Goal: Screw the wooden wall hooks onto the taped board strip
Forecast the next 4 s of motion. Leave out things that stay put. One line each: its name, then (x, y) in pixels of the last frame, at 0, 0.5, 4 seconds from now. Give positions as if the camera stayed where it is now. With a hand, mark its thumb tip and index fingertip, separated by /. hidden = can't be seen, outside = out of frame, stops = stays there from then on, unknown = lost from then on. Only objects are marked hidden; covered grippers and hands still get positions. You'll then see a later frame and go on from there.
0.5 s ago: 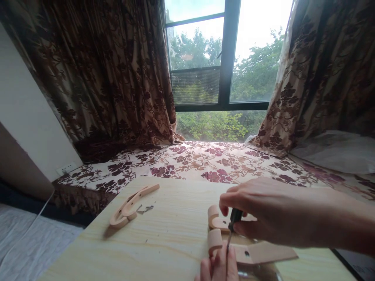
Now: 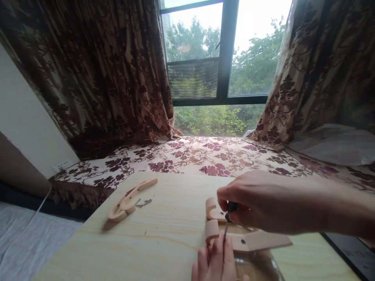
screwdriver with dark green handle: (229, 215) (229, 216) (243, 213)
right hand: (240, 212)/(243, 218) (239, 214)/(237, 217) (240, 206)/(247, 210)

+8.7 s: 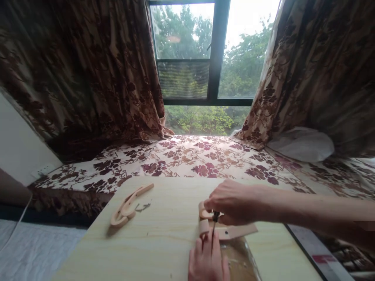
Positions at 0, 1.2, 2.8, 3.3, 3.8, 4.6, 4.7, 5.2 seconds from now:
right hand: (222, 215)/(219, 218) (220, 214)/(224, 214) (229, 218)/(222, 221) (223, 216)/(221, 218) (223, 215)/(224, 221) (222, 213)/(221, 219) (222, 215)/(225, 220) (222, 217)/(223, 220)

